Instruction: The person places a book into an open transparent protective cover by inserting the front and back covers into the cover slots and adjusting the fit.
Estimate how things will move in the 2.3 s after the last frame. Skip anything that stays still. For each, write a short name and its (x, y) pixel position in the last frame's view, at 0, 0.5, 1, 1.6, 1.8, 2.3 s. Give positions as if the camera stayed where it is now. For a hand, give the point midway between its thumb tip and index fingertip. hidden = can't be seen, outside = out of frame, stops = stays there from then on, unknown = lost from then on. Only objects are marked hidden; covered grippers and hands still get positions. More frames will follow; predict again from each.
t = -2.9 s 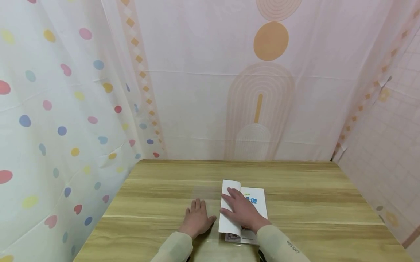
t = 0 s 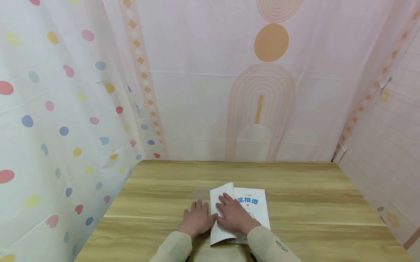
right hand: (206, 208) (208, 208) (207, 208) (207, 206) (212, 206) (217, 210)

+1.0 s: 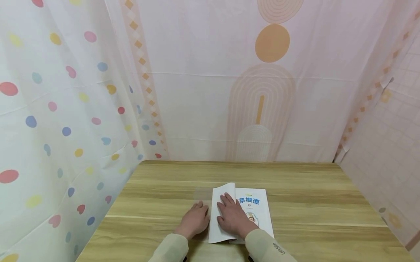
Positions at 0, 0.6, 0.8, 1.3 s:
right hand: (208, 208) (209, 206) (213, 206) (219, 210)

